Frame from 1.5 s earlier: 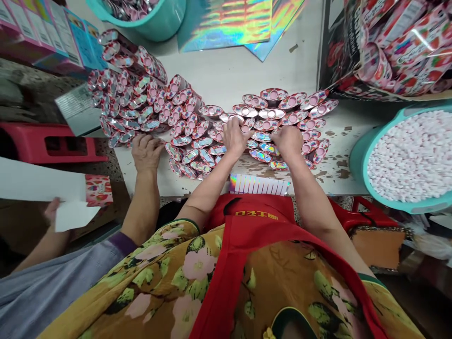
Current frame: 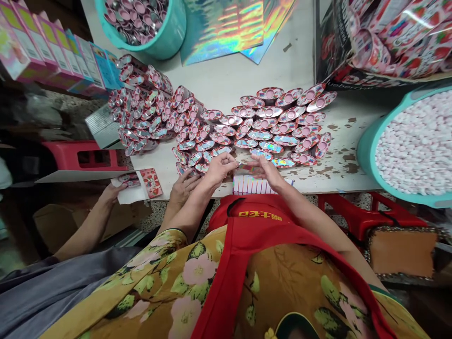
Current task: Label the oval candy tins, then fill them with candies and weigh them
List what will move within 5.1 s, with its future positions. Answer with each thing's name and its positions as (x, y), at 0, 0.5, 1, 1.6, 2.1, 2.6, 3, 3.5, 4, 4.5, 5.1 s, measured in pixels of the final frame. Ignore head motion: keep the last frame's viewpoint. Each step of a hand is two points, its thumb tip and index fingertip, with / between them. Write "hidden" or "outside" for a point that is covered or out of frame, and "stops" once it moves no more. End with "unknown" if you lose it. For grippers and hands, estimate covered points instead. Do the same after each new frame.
holographic sticker sheet with white backing: (257, 186) (257, 186) (257, 186) (267, 187) (276, 189) (276, 191) (275, 189) (272, 188) (272, 189) (271, 188) (276, 187)
oval holographic sticker: (248, 164) (265, 125) stops
left hand: (241, 163)/(233, 164) (255, 129)/(254, 132) (255, 124)/(250, 126) (257, 184)/(257, 180) (263, 194)/(262, 179) (265, 179)/(264, 177) (284, 182)/(287, 177) (282, 177)/(282, 179) (279, 174)/(277, 176) (262, 173)/(254, 176) (261, 168)/(257, 165)
right hand: (256, 156)/(247, 159) (272, 130)/(272, 132) (273, 122)/(280, 116) (288, 183)/(292, 192) (293, 198)/(296, 199) (300, 185)/(301, 178) (301, 181)/(299, 178) (299, 181)/(300, 173) (296, 179)/(296, 181) (294, 179)/(295, 180) (304, 178)/(304, 180)

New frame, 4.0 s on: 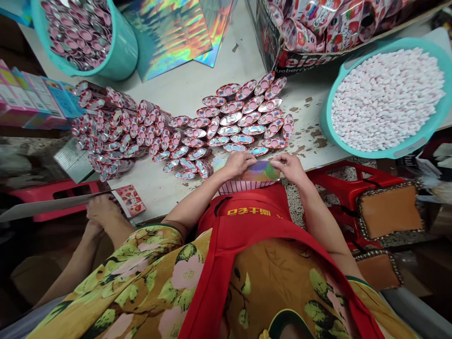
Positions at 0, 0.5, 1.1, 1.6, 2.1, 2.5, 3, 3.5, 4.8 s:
holographic sticker sheet with white backing: (249, 175) (249, 176) (254, 174) (255, 175) (252, 178) (255, 176) (259, 170) (256, 169) (260, 169)
pink oval candy tin: hidden hidden hidden hidden hidden (275, 144) (275, 144) (275, 144) (296, 134)
left hand: (255, 161)/(254, 164) (238, 164)/(233, 169) (236, 159)/(234, 159) (235, 159)/(233, 161) (232, 161)/(229, 163) (234, 163)/(228, 162) (271, 161)/(272, 159) (288, 176)/(285, 176) (263, 133)/(257, 136)
right hand: (270, 162)/(272, 164) (270, 162)/(272, 164) (280, 161)/(282, 163) (282, 162)/(284, 164) (279, 165)/(281, 167) (283, 164)/(285, 165) (286, 161)/(285, 163) (285, 161)/(285, 162) (294, 141)/(296, 129)

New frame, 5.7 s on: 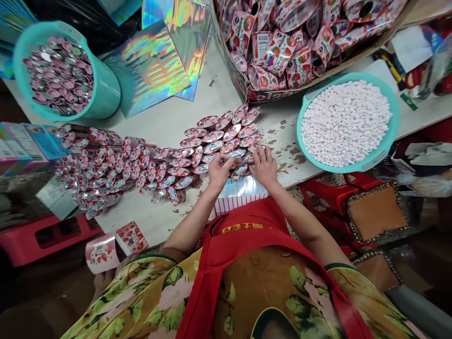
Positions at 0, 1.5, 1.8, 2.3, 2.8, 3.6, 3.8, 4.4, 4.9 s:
oval holographic sticker: (234, 160) (263, 169) stops
oval holographic sticker: hidden hidden hidden (267, 186) (263, 179) (260, 156) stops
pink oval candy tin: (260, 153) (263, 170) stops
left hand: (235, 158)/(230, 161) (254, 163)/(251, 160) (254, 176)/(253, 177) (265, 188)/(268, 185) (260, 179)/(254, 179) (251, 152)/(247, 151) (249, 155)/(247, 157) (258, 184)/(258, 183) (260, 201)/(261, 200)
right hand: (251, 166)/(253, 150) (272, 171)/(276, 173) (269, 175)/(276, 174) (269, 181)/(269, 184) (277, 178)/(270, 179) (268, 158)/(269, 159) (278, 156)/(283, 159) (266, 184)/(265, 182) (266, 181)/(265, 184)

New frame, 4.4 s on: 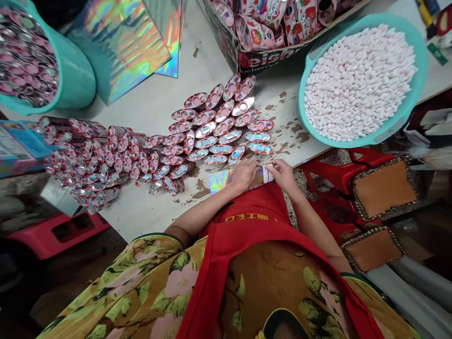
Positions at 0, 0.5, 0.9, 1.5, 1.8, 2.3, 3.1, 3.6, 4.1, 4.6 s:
oval holographic sticker: hidden (264, 171) (260, 151) (262, 124) (260, 128) stops
oval holographic sticker: hidden hidden hidden hidden hidden hidden (250, 167) (246, 128) (248, 117) (247, 124)
left hand: (259, 167)/(258, 167) (262, 185)/(262, 184) (256, 144)/(249, 147) (251, 124)/(250, 127) (248, 126)/(247, 128) (252, 170)/(252, 169) (247, 166)/(244, 168) (237, 129)/(237, 131) (237, 122)/(238, 124) (245, 90)/(237, 87)
right hand: (267, 167)/(266, 165) (267, 164)/(267, 167) (264, 152)/(266, 157) (268, 122)/(273, 125) (274, 135)/(281, 136) (260, 166)/(263, 163) (260, 156)/(258, 160) (253, 128)/(258, 133) (257, 115)/(257, 116) (258, 113)/(255, 112)

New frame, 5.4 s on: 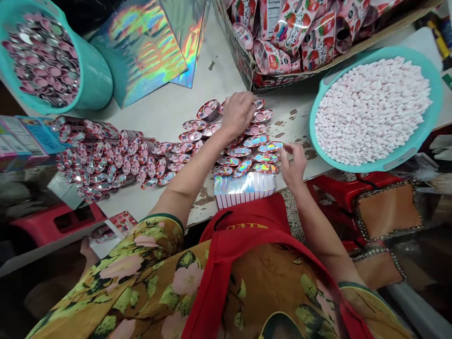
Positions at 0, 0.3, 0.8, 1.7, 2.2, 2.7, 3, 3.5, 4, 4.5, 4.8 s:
oval holographic sticker: hidden hidden hidden (252, 175) (256, 140) (256, 128) stops
oval holographic sticker: hidden hidden hidden hidden hidden hidden hidden hidden hidden (248, 187) (249, 167)
left hand: (257, 110)/(257, 106) (248, 177)/(251, 178) (249, 184)/(249, 187) (251, 175)/(242, 176) (245, 138)/(245, 142) (244, 129)/(244, 130) (241, 127)/(238, 126) (251, 188)/(253, 184) (249, 183)/(249, 184) (247, 187)/(241, 189) (249, 163)/(239, 166)
right hand: (281, 150)/(280, 147) (267, 182)/(275, 175) (261, 187)/(261, 183) (265, 172)/(260, 169) (265, 138)/(266, 142) (266, 130)/(265, 130) (274, 127)/(276, 130) (274, 191)/(276, 193) (256, 181)/(256, 184) (257, 178)/(256, 178) (258, 169)/(259, 169)

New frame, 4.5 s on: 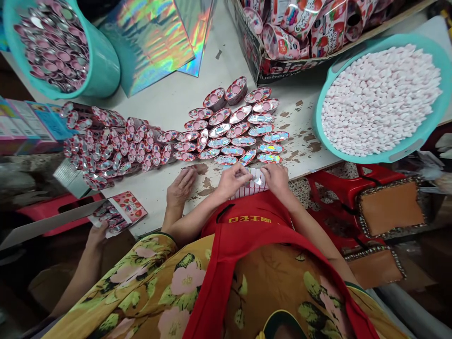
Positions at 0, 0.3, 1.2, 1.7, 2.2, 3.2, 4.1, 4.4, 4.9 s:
oval holographic sticker: (253, 175) (255, 155) (268, 105) (264, 104) (264, 104) (264, 104) (264, 104) (264, 104) hidden
oval holographic sticker: hidden hidden hidden hidden hidden (249, 171) (244, 150) (237, 128) (239, 128)
left hand: (252, 175)/(246, 177) (256, 150)/(245, 153) (254, 106)/(254, 109) (244, 136)/(242, 139) (240, 175)/(240, 173) (244, 178)/(248, 171) (239, 144)/(232, 149) (226, 136)/(227, 139) (227, 134)/(224, 134)
right hand: (262, 168)/(261, 169) (265, 156)/(264, 158) (279, 103)/(280, 104) (249, 167)/(251, 164) (253, 170)/(254, 162) (254, 170)/(254, 173) (250, 149)/(255, 154) (250, 129)/(250, 132) (249, 121)/(253, 116)

